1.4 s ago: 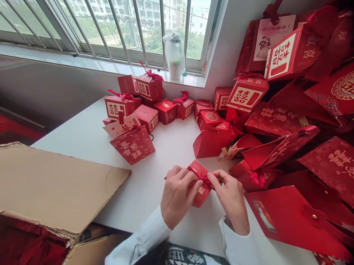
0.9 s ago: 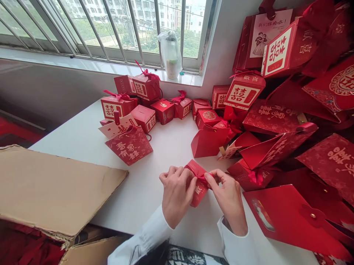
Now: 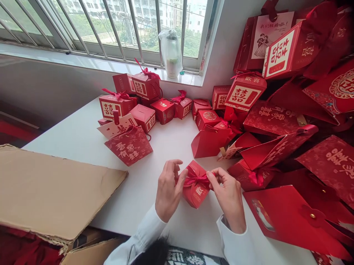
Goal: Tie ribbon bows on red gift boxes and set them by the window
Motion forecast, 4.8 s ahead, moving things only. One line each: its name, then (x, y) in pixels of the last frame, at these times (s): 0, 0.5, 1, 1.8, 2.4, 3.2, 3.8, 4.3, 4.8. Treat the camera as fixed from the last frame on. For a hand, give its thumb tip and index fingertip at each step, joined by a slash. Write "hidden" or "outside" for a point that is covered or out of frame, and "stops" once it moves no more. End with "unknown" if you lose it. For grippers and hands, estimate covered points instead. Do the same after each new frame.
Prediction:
left hand: (186, 170)/(186, 167) (189, 164)/(189, 170) (185, 163)/(186, 169) (191, 168)/(192, 165) (195, 179)/(197, 181) (187, 164)/(186, 171) (184, 163)/(184, 159) (185, 163)/(186, 158) (195, 177)/(198, 178)
right hand: (208, 172)/(209, 182) (208, 172)/(210, 181) (210, 171)/(210, 181) (210, 170)/(209, 176) (209, 172)/(209, 177) (207, 173)/(209, 179) (207, 176)/(210, 183) (206, 176)/(210, 183) (206, 197)/(208, 194)

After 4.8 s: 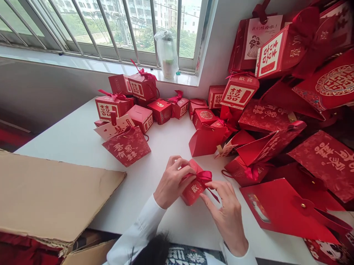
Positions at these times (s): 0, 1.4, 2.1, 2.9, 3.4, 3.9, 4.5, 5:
left hand: (193, 174)/(196, 175) (200, 180)/(190, 182) (189, 177)/(192, 181) (185, 177)/(188, 183) (185, 172)/(188, 171) (187, 160)/(187, 167) (189, 163)/(190, 171) (195, 168)/(199, 171)
right hand: (204, 194)/(207, 190) (211, 181)/(207, 179) (192, 160)/(193, 164) (194, 159)/(195, 162) (195, 159)/(194, 160) (203, 161)/(200, 159) (199, 176)/(198, 175) (200, 178)/(203, 178)

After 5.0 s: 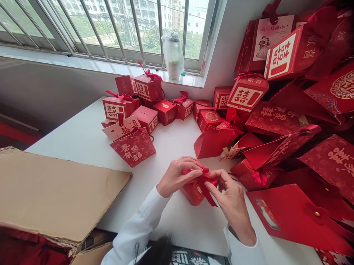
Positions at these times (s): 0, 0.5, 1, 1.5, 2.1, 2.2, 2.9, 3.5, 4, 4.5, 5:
left hand: (202, 171)/(206, 173) (203, 173)/(206, 165) (198, 171)/(199, 161) (200, 176)/(196, 163) (196, 174)/(194, 164) (194, 172)/(194, 164) (187, 169)/(181, 167) (205, 168)/(200, 173) (204, 167)/(199, 172) (202, 167)/(200, 172) (200, 166)/(199, 170)
right hand: (207, 181)/(209, 181) (206, 181)/(212, 178) (206, 178)/(211, 170) (206, 179)/(211, 171) (207, 178)/(212, 170) (208, 177)/(214, 169) (217, 177)/(227, 170) (209, 188)/(205, 186) (210, 194)/(203, 191) (202, 180)/(201, 178) (205, 177)/(198, 179)

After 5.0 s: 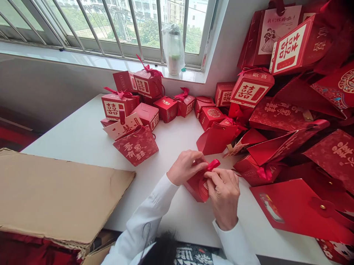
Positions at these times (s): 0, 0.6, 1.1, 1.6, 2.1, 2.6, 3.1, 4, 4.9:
small red gift box with ribbon bow: (200, 182) (200, 180) (200, 175) stops
left hand: (206, 163)/(205, 167) (196, 167)/(200, 169) (195, 161)/(199, 163) (192, 160)/(199, 159) (194, 158)/(199, 156) (193, 158)/(199, 160) (195, 157)/(199, 160) (189, 156)/(196, 157) (191, 154)/(196, 156)
right hand: (211, 174)/(204, 176) (213, 176)/(209, 175) (209, 179)/(204, 178) (205, 182)/(198, 177) (205, 179)/(205, 175) (208, 178)/(202, 171) (208, 179)/(204, 173) (214, 166)/(210, 164) (214, 165)/(218, 160)

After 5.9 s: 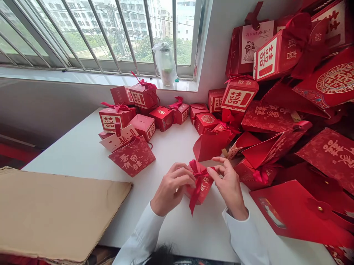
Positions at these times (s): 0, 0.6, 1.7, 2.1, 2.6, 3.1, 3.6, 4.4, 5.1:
left hand: (186, 180)/(197, 190) (198, 175)/(198, 176) (198, 175)/(201, 177) (198, 175)/(201, 178) (197, 175)/(201, 177) (197, 176)/(200, 176) (196, 175)/(199, 178) (183, 171)/(182, 172) (183, 168)/(183, 166)
right hand: (208, 167)/(212, 161) (207, 168)/(210, 161) (199, 165)/(193, 163) (197, 165)/(190, 166) (199, 161)/(193, 162) (198, 164)/(192, 164) (197, 160)/(193, 164) (197, 160)/(195, 163) (211, 163)/(207, 160)

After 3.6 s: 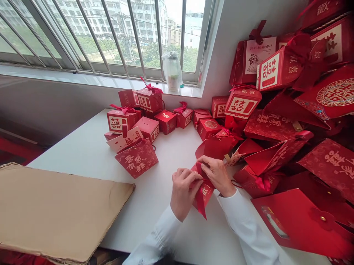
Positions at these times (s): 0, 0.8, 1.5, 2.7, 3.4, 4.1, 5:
small red gift box with ribbon bow: (202, 186) (199, 187) (200, 189) (202, 188) (201, 192) stops
left hand: (200, 179)/(203, 182) (187, 174)/(186, 175) (188, 172)/(187, 170) (206, 178)/(198, 166) (204, 179)/(199, 167) (208, 171)/(205, 174) (210, 182)/(207, 171)
right hand: (201, 164)/(197, 167) (201, 164)/(198, 167) (215, 167)/(211, 164) (215, 181)/(215, 180) (217, 178)/(218, 182) (215, 183)/(218, 187) (219, 184)/(219, 188)

